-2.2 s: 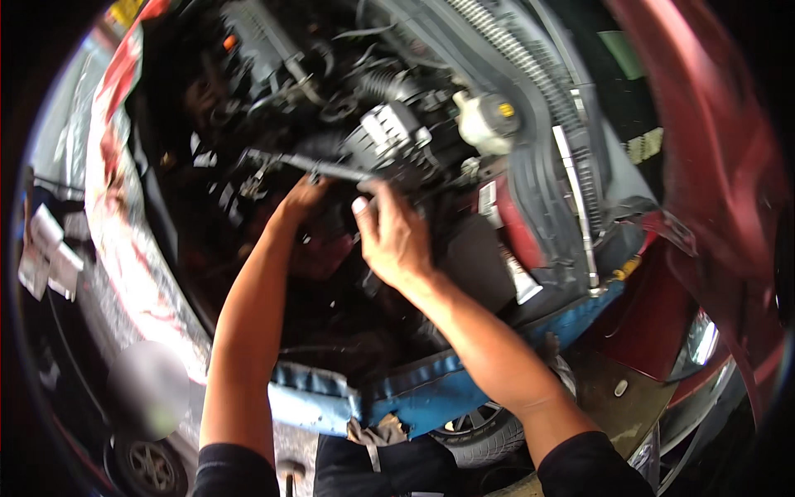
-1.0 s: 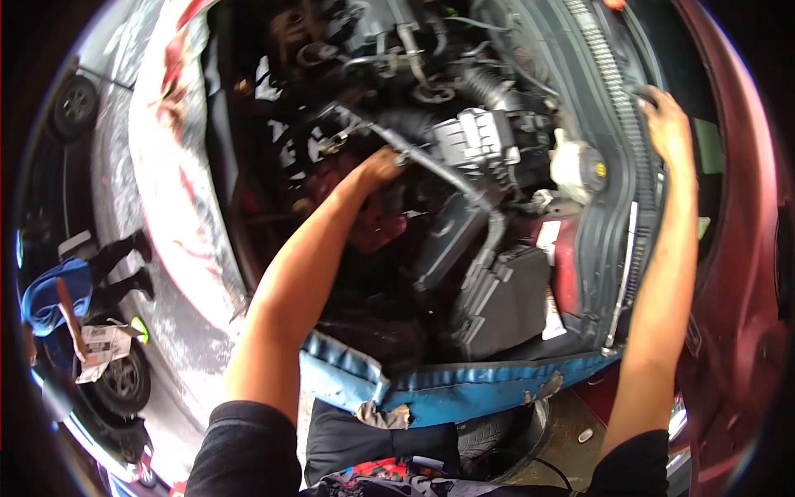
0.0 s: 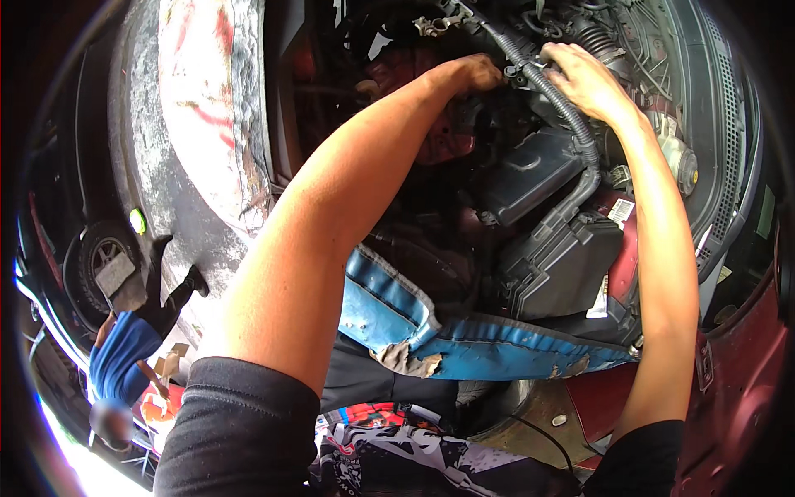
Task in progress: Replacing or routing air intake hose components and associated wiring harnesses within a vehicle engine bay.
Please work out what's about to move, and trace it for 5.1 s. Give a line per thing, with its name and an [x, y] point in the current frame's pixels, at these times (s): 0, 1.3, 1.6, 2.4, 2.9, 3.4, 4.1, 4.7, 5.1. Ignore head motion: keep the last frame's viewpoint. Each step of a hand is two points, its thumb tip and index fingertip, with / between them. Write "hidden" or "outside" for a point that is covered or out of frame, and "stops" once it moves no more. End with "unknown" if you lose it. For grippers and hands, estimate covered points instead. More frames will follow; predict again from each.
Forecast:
left hand: [500, 84]/[507, 87] [526, 92]/[510, 85] [505, 67]/[489, 69] [509, 69]/[499, 68] [507, 72]/[499, 69] [512, 78]/[507, 77] [497, 81]/[500, 80] [508, 74]/[488, 80] [483, 71]/[479, 75]
right hand: [550, 66]/[545, 50] [539, 78]/[537, 56] [513, 67]/[517, 53] [521, 71]/[528, 62] [515, 66]/[526, 56] [530, 76]/[531, 65] [524, 73]/[533, 68] [519, 75]/[528, 74] [504, 68]/[513, 64]

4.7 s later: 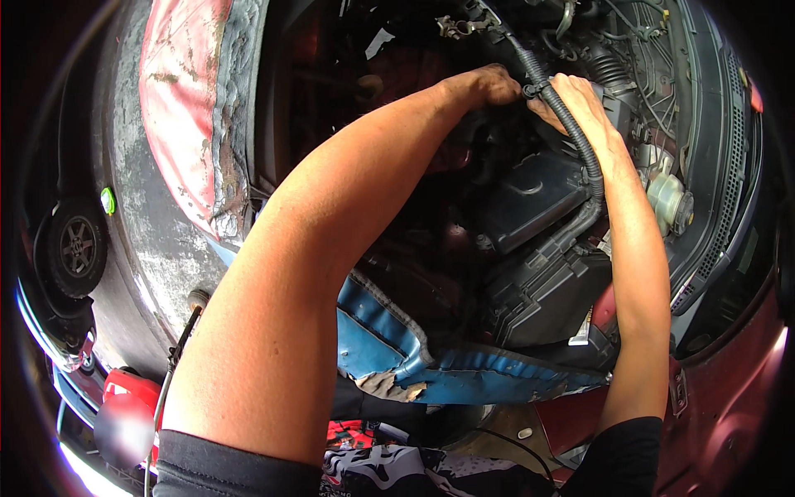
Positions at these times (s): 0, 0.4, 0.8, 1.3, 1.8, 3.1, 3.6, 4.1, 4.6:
T-handle socket wrench: hidden hidden hidden hidden hidden hidden [687, 313] [684, 307] [716, 323]
left hand: [530, 100]/[507, 101] [504, 92]/[497, 95] [518, 102]/[511, 104] [532, 108]/[526, 111] [518, 105]/[512, 104] [522, 106]/[527, 108] [518, 101]/[515, 102] [513, 95]/[506, 99] [518, 104]/[516, 104]
right hand: [542, 103]/[551, 104] [529, 93]/[538, 90] [542, 101]/[551, 103] [551, 106]/[557, 104] [545, 103]/[550, 103] [626, 146]/[626, 148] [657, 361]/[659, 357] [660, 333]/[661, 328] [701, 367]/[693, 330]

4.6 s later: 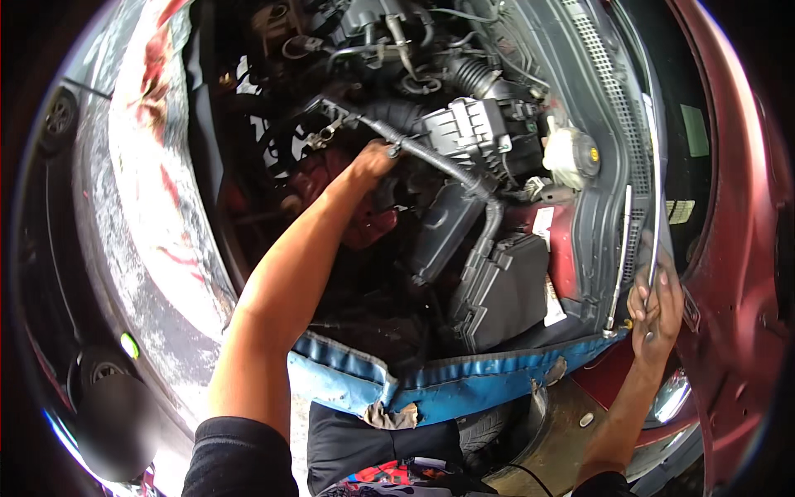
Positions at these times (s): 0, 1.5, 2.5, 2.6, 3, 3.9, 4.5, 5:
T-handle socket wrench: [657, 217] [448, 98] [441, 109] [440, 109] [436, 116] [444, 115] [455, 116] [458, 117]
left hand: [400, 145]/[402, 144] [417, 141]/[403, 143] [413, 140]/[398, 144] [412, 139]/[398, 143] [413, 140]/[400, 143] [410, 143]/[399, 143] [411, 143]/[398, 145] [404, 141]/[396, 144]
right hand: [672, 266]/[647, 237] [509, 32]/[470, 59] [466, 94]/[460, 82] [461, 94]/[456, 80] [457, 97]/[445, 83] [461, 99]/[451, 92] [466, 98]/[464, 99] [454, 105]/[452, 107]

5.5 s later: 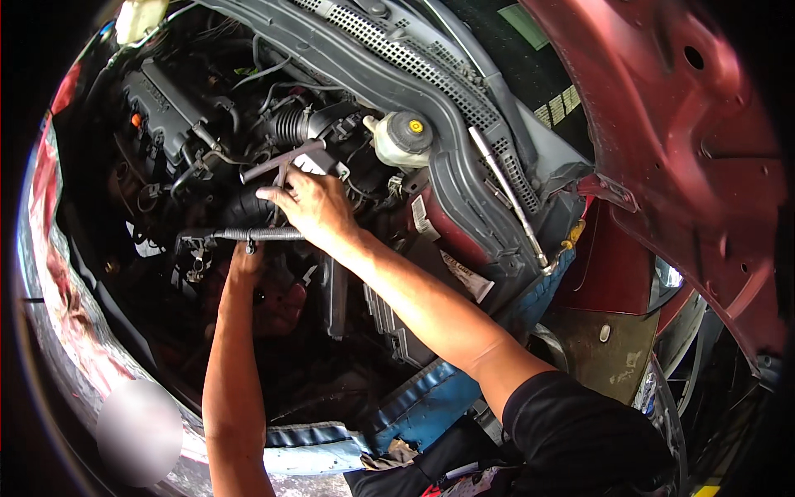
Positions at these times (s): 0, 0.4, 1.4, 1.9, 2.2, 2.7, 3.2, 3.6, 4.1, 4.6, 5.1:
T-handle socket wrench: [278, 189] [279, 198] [533, 132] [512, 181] stops
small metal bolt: hidden hidden hidden hidden hidden hidden [449, 42] [409, 138] [358, 286] [353, 285] [351, 282]
left hand: [269, 244]/[271, 222] [260, 232]/[277, 226] [281, 250]/[264, 231] [275, 273]/[271, 253] [276, 274]/[267, 258] [275, 274]/[266, 259] [280, 275]/[270, 256] [280, 255]/[277, 246] stops
right hand: [271, 190]/[284, 188] [274, 197]/[279, 191] [527, 128]/[525, 121] [512, 170]/[515, 162] [510, 133]/[511, 126] [441, 57]/[431, 49] [458, 43]/[450, 40] [434, 154]/[416, 151] [361, 292]/[359, 288] [359, 289]/[354, 285] [356, 285]/[344, 276]

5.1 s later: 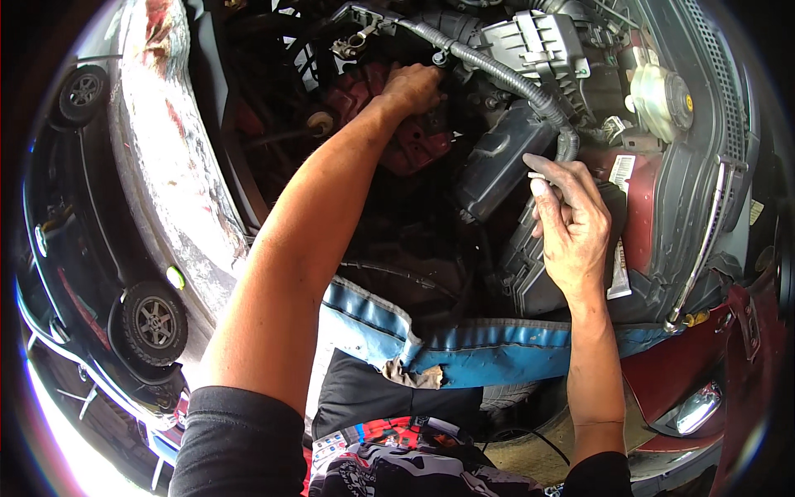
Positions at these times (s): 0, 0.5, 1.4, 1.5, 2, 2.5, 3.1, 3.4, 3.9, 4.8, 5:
left hand: [443, 99]/[436, 83] [451, 94]/[450, 85] [451, 90]/[448, 84] [454, 91]/[449, 83] [456, 92]/[451, 82] [454, 94]/[450, 82] [457, 94]/[449, 82] [454, 95]/[451, 84] stops
right hand: [538, 183]/[532, 164] [463, 105]/[469, 104] [458, 113]/[459, 109] [460, 111]/[461, 107] [460, 102]/[464, 110] [458, 117]/[461, 114] [459, 113]/[461, 111] [456, 118]/[455, 117] [459, 121]/[458, 121] [455, 108]/[456, 119] [455, 113]/[457, 120]

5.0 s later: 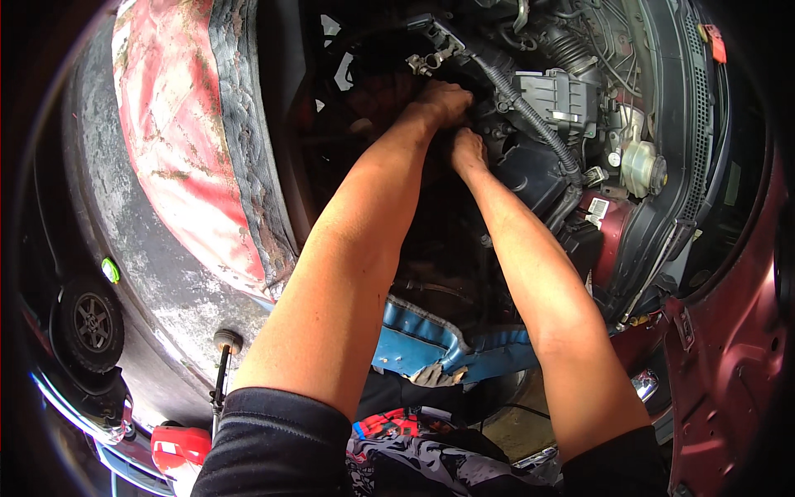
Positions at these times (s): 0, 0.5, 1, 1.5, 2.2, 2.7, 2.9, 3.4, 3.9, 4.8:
left hand: [464, 123]/[461, 108] [464, 123]/[459, 108] [453, 122]/[452, 110] [462, 120]/[454, 107] [454, 122]/[443, 107] [437, 120]/[425, 102] [451, 122]/[441, 100] [443, 147]/[437, 110] [446, 118]/[441, 111] [435, 83]/[407, 83]
right hand: [458, 134]/[455, 138] [446, 136]/[448, 139] [443, 140]/[444, 142] [448, 137]/[444, 138] [433, 135]/[430, 137] [445, 129]/[449, 135] [683, 156]/[681, 151] [700, 119]/[700, 108] [698, 122]/[698, 117] [470, 148]/[465, 132]

